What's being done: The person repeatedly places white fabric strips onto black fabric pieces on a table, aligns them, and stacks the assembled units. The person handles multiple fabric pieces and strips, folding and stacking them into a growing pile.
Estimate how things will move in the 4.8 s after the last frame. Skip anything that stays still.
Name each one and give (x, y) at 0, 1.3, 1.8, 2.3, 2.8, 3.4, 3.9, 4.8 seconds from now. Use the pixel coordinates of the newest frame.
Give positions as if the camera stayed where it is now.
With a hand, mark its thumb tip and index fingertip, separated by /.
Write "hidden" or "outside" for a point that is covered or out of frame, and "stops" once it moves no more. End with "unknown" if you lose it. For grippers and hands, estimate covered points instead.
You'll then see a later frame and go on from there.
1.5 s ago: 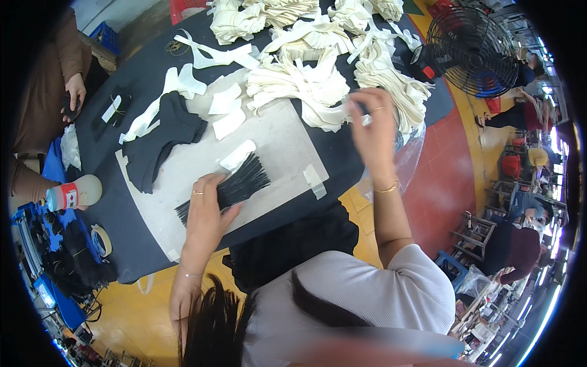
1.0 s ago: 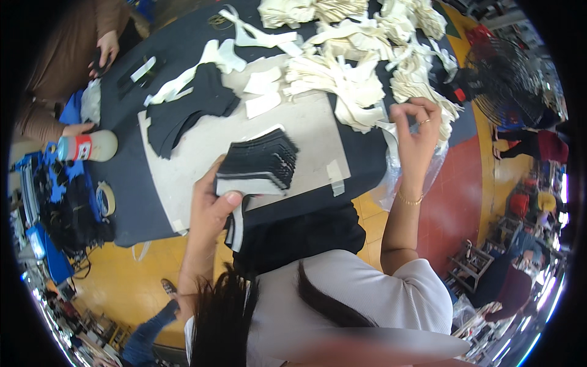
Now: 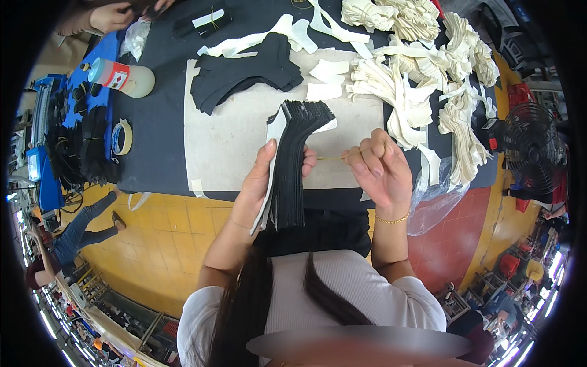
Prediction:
stack of black and white fabric pieces: (289, 151) (315, 159) (229, 169) (152, 131) (149, 136) stops
yellow rubber band: (330, 157) (290, 163) (213, 173) (174, 154) (147, 140) stops
small white rectangular piece: (328, 126) (328, 126) (328, 126) (316, 125) (315, 116) (326, 102) stops
black Y-shaped fabric piece: hidden hidden hidden hidden (256, 67) (256, 84) (300, 156) (294, 151)
white Y-shaped fabric strip: (258, 38) (258, 38) (258, 38) (258, 38) (258, 38) (258, 38) (258, 38) (322, 162)
left hand: (263, 138)/(302, 146) (308, 179)/(300, 150) (223, 181)/(220, 150) (149, 130)/(138, 113) (252, 78)/(243, 61) (258, 101)/(252, 95) (310, 174)/(311, 149) (305, 173)/(297, 143)
right hand: (390, 147)/(375, 145) (335, 197)/(349, 107) (306, 168)/(298, 147) (332, 131)/(329, 117) (320, 126)/(322, 106) (315, 41)/(310, 32) (297, 39)/(295, 31) (357, 165)/(339, 136)

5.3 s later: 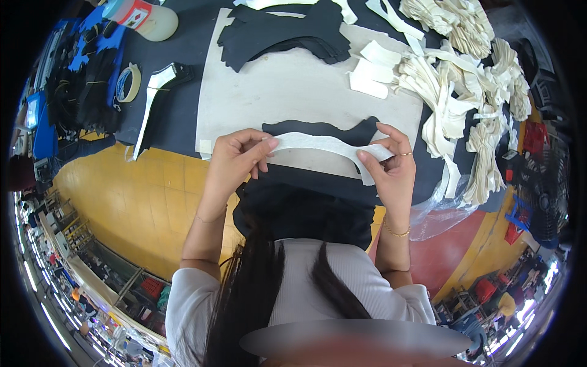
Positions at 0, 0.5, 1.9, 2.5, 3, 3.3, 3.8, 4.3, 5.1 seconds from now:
black Y-shaped fabric piece: (326, 129) (326, 129) (326, 129) (326, 129) (327, 137) (327, 138) (327, 138) (326, 137) (231, 102)
white Y-shaped fabric strip: (326, 143) (317, 133) (318, 132) (316, 131) (329, 134) (330, 135) (330, 136) (328, 135) (231, 101)
small white paper scrap: (356, 14) (356, 14) (356, 14) (356, 14) hidden hidden hidden hidden (352, 31)
left hand: (274, 140)/(275, 142) (272, 134)/(266, 141) (271, 133)/(263, 141) (286, 151)/(289, 133) (331, 173)/(347, 146) (332, 171)/(348, 144) (338, 180)/(362, 160) (336, 189)/(367, 172) (272, 162)/(270, 116)
right hand: (358, 153)/(377, 125) (354, 141)/(373, 116) (354, 141)/(367, 115) (353, 139)/(364, 111) (361, 147)/(380, 112) (361, 150)/(378, 115) (367, 142)/(381, 110) (360, 126)/(385, 103) (361, 41)/(359, 29)

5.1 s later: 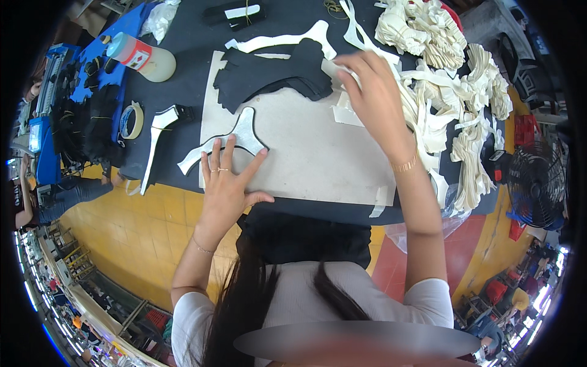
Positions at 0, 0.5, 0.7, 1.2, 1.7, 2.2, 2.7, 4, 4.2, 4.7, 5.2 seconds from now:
white Y-shaped fabric strip: (286, 39) (264, 37) (276, 20) (312, 142) (332, 169) (342, 173) (334, 191) (357, 219) (358, 213) (370, 177) (359, 179)
white Y-shaped fabric strip: hidden hidden hidden hidden (335, 145) (339, 151) (332, 160) (191, 26) outside (312, 25) (312, 25)
small white paper scrap: (331, 69) (236, 45) stops
left hand: (270, 194)/(265, 152) (265, 105)/(254, 81) (258, 97)/(250, 76) (267, 125)/(298, 132) (311, 162)/(318, 162) (327, 181)/(329, 176) (322, 161)/(318, 139) outside outside (360, 159)/(367, 142) (349, 165)/(355, 137)
right hand: (341, 76)/(338, 65) (274, 41)/(272, 34) (294, 22)/(291, 17) (339, 138)/(335, 130) (333, 171)/(335, 163) (340, 171)/(341, 160) (335, 185)/(332, 183) (361, 207)/(362, 201) (367, 197)/(365, 189) (373, 147)/(378, 141) (360, 156)/(364, 145)

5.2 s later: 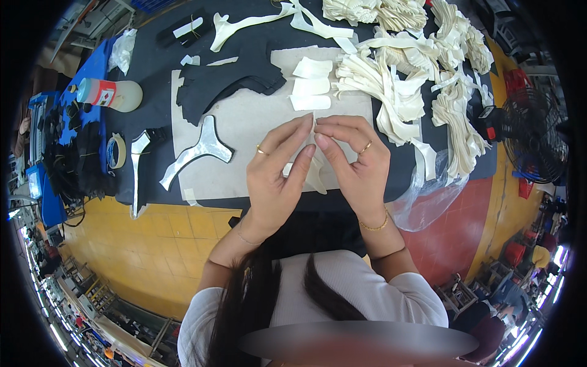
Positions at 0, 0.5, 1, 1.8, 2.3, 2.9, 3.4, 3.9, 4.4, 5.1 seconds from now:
white Y-shaped fabric strip: (315, 165) (317, 167) (316, 147) (305, 158) (308, 148) (295, 142) (279, 133) (277, 149) (287, 170) (274, 146)
clear backing film: hidden hidden hidden hidden hidden (310, 153) (326, 150) (305, 163) hidden hidden
left hand: (309, 151)/(308, 122) (302, 145)/(311, 125) (303, 155)/(312, 133) (298, 159)/(300, 155) (301, 156)/(302, 145) (279, 133)/(283, 134) (226, 117)/(233, 120) (236, 133)/(238, 128) (231, 157)/(266, 157) (279, 176)/(273, 178)
right hand: (318, 140)/(319, 128) (318, 145)/(321, 134) (319, 152)/(321, 142) (317, 168)/(316, 161) (307, 159)/(316, 151) (309, 158)/(319, 158) (357, 133)/(357, 145) (296, 169)/(314, 162) (298, 172)/(301, 166) (287, 176)/(291, 174)

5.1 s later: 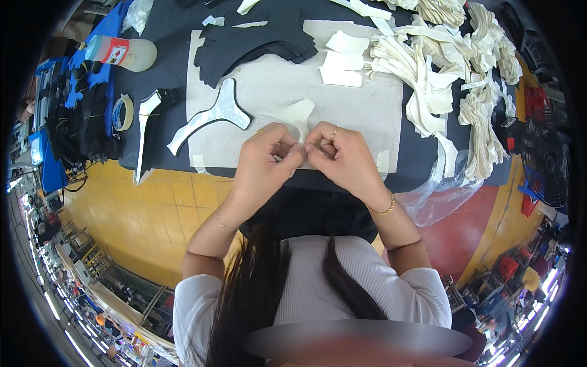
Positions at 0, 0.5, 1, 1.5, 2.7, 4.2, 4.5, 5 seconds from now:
white Y-shaped fabric strip: (297, 117) (312, 126) (316, 144) (315, 153) (304, 146) (312, 138) (313, 138) (365, 136)
clear backing film: hidden (312, 148) (347, 167) hidden (369, 140) hidden hidden hidden
left hand: (299, 150)/(292, 152) (290, 151)/(286, 155) (304, 160)/(300, 163) (305, 167)/(305, 161) (288, 153)/(285, 155) (253, 124)/(254, 108) (236, 58)/(228, 41) (252, 51)/(252, 44)
right hand: (307, 151)/(312, 149) (321, 151)/(326, 152) (335, 145)/(336, 141) (305, 174)/(326, 152) (388, 128)/(399, 143) (320, 142)/(309, 121) (319, 143)/(314, 129) (369, 134)/(368, 131)

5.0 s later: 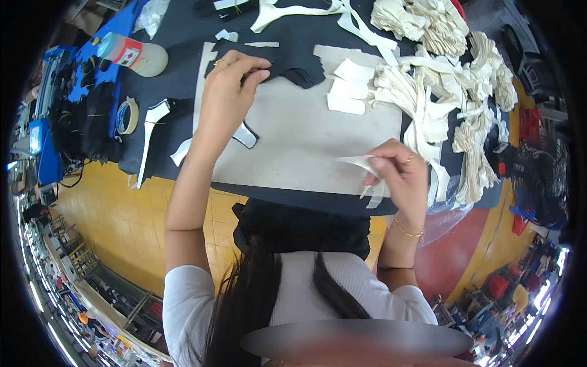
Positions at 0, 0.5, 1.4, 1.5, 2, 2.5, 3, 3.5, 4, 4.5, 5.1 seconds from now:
white Y-shaped fabric strip: (365, 162) (366, 198) (316, 163) (316, 163) (316, 163) (320, 163) (325, 163) stops
black Y-shaped fabric piece: (273, 70) (328, 165) (279, 149) (279, 149) (279, 149) (279, 149) (317, 153) (327, 152) (330, 154) (334, 155) (336, 159)
left hand: (264, 72)/(264, 64) (319, 175)/(327, 154) (292, 201)/(286, 173) (292, 201)/(287, 173) (293, 201)/(288, 181) (296, 196)/(285, 167) (304, 195)/(297, 159) (327, 199)/(329, 164) (327, 199)/(326, 163) (331, 204)/(343, 174) (329, 207)/(355, 182)
right hand: (369, 161)/(368, 157) (356, 184)/(357, 190) (299, 154)/(310, 158) (300, 153)/(310, 157) (301, 154)/(310, 159) (322, 164)/(330, 162) (340, 164)/(347, 165) (348, 167)/(355, 153) (354, 173)/(373, 146) (351, 174)/(366, 147) (365, 201)/(370, 189)

